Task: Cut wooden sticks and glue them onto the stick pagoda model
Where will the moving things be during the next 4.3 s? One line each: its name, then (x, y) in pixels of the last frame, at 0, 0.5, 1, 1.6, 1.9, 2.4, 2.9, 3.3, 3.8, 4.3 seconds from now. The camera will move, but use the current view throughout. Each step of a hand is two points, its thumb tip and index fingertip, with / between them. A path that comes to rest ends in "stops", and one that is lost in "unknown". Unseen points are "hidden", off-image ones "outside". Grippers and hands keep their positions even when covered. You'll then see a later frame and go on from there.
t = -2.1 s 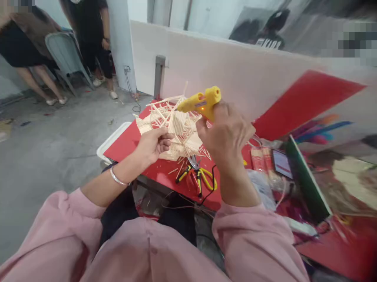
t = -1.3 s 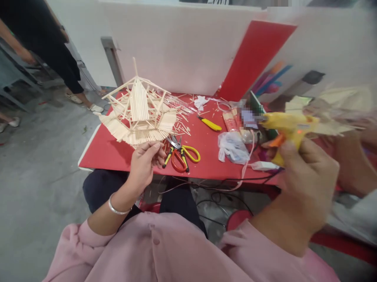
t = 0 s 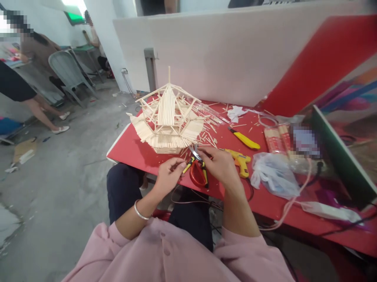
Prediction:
left hand: (187, 163)/(187, 164) (167, 164)/(158, 138) (176, 178)/(186, 160) (206, 181)/(214, 175) (196, 170)/(204, 168) (187, 167)/(195, 166) (184, 173)/(183, 172) (174, 166)/(173, 165) (176, 166)/(178, 168) (174, 156)/(180, 158)
right hand: (199, 151)/(195, 149) (184, 166)/(198, 135) (227, 158)/(262, 138) (213, 136)/(210, 134) (211, 138)/(208, 136) (207, 145)/(204, 141) (196, 141)/(196, 141) (191, 152)/(191, 152) (183, 167)/(182, 160) (185, 160)/(183, 150)

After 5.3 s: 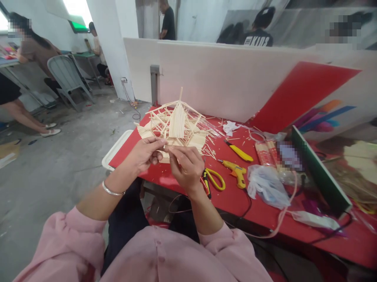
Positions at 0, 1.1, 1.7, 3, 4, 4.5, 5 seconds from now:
scissors with red and yellow handles: (211, 176) (211, 176) (211, 176) (211, 176) (211, 176) (213, 177) (226, 180)
short wooden stick: (167, 145) (166, 138) (166, 136) (171, 137) (160, 170) (185, 181) (188, 181)
left hand: (168, 140)/(164, 143) (164, 130)/(160, 133) (169, 132)/(163, 127) (171, 131)/(162, 127) (165, 172)/(164, 170) (190, 183)/(189, 184) (191, 181)/(191, 183)
right hand: (172, 154)/(166, 150) (169, 142)/(166, 139) (170, 140)/(165, 138) (175, 152)/(175, 150) (208, 180)/(212, 175) (201, 182)/(206, 171) (212, 187)/(220, 175)

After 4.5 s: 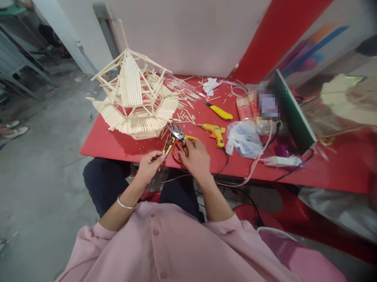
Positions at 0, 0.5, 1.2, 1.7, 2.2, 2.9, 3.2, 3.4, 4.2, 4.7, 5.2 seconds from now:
scissors with red and yellow handles: (183, 144) (196, 145) (185, 163) (185, 166) (182, 167) (181, 164) (178, 164) (174, 169) (142, 177) (139, 177) (143, 175)
short wooden stick: (163, 154) (167, 153) (169, 152) (170, 156) (168, 157) (168, 156) (166, 158) (162, 162) (143, 166) stops
left hand: (167, 155)/(166, 157) (169, 152)/(170, 155) (170, 152)/(174, 149) (172, 156)/(177, 158) (169, 156)/(175, 156) (171, 155)/(174, 155) (167, 156)/(172, 159) (164, 162)/(169, 164) (143, 168)/(147, 171) (142, 166)/(146, 172) (144, 166)/(148, 168)
right hand: (181, 151)/(185, 139) (191, 153)/(199, 140) (175, 174)/(182, 157) (173, 174)/(178, 159) (170, 175)/(174, 160) (170, 173)/(177, 156) (169, 173)/(174, 159) (166, 178)/(171, 163) (147, 181)/(150, 170) (147, 185)/(150, 169) (148, 182)/(151, 169)

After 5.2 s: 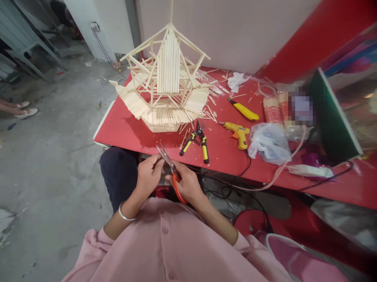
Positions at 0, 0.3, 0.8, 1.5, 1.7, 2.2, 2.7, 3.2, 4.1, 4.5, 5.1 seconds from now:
scissors with red and yellow handles: (174, 170) (174, 170) (174, 169) (175, 167) (177, 162) (177, 160) (182, 162) (182, 163) (186, 162) (183, 162) (182, 163)
short wooden stick: (162, 158) (162, 159) (162, 158) (163, 156) (164, 150) (164, 148) (167, 147) (167, 149) (171, 149) stops
left hand: (162, 159)/(166, 162) (162, 159)/(167, 163) (162, 157)/(167, 158) (164, 154)/(169, 158) (165, 149)/(169, 152) (165, 146)/(169, 154) (167, 146)/(172, 148) (168, 147)/(170, 156) (171, 145)/(175, 149) stops
right hand: (165, 176)/(167, 163) (165, 177)/(166, 162) (164, 178)/(166, 162) (165, 174)/(166, 162) (165, 170)/(168, 153) (165, 169)/(170, 149) (170, 166)/(172, 152) (170, 171)/(173, 150) (175, 168)/(178, 149) (173, 168)/(175, 152) (174, 167)/(174, 154)

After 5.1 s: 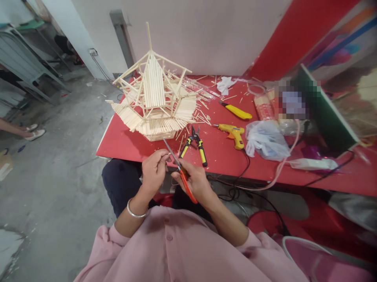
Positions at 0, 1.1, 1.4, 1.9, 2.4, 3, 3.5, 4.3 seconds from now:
scissors with red and yellow handles: (180, 169) (179, 166) (179, 166) (178, 169) (181, 169) (197, 167) (217, 147) (221, 152)
short wooden stick: (167, 156) (164, 157) (164, 159) (163, 160) (163, 159) (166, 157) (154, 138) (151, 111)
left hand: (166, 154)/(170, 159) (168, 154)/(169, 163) (169, 155)/(169, 163) (169, 157)/(169, 165) (166, 156)/(166, 167) (169, 154)/(173, 158) (157, 134)/(158, 141) (146, 106)/(144, 111)
right hand: (172, 174)/(172, 161) (168, 174)/(172, 156) (169, 172)/(173, 157) (169, 176)/(173, 158) (171, 176)/(175, 157) (189, 169)/(193, 157) (212, 150)/(218, 146) (173, 139)/(171, 133)

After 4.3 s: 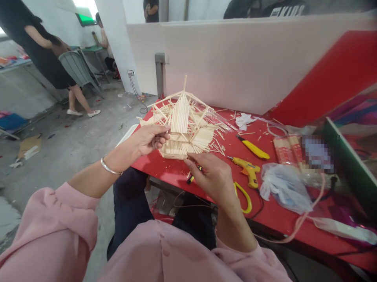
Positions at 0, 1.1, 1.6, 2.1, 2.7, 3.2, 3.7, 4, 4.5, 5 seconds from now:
yellow hot glue gun: (249, 168) (249, 168) (250, 168) (270, 155) (214, 109) (251, 117) (248, 166) (252, 169) stops
scissors with red and yellow handles: (239, 196) (239, 196) (239, 196) (239, 196) (239, 196) (239, 196) (239, 196) (232, 177) (228, 185) (232, 187)
short wooden stick: (174, 133) (176, 134) (173, 132) (176, 133) (175, 133) (169, 140) (192, 178) stops
left hand: (170, 128)/(168, 132) (171, 126)/(170, 130) (169, 127)/(169, 128) (173, 127)/(171, 130) (171, 129)/(169, 131) (167, 142)/(163, 144) (195, 185)/(189, 188) (195, 184)/(190, 181) (190, 184)/(188, 186) (196, 182)/(192, 185)
right hand: (188, 161)/(186, 156) (205, 169)/(203, 163) (244, 173)/(252, 177) (257, 165)/(261, 167) (204, 120)/(215, 116) (232, 128)/(245, 129) (238, 168)/(246, 166) (217, 178)/(218, 174) (228, 194)/(231, 185) (231, 156)/(228, 153)

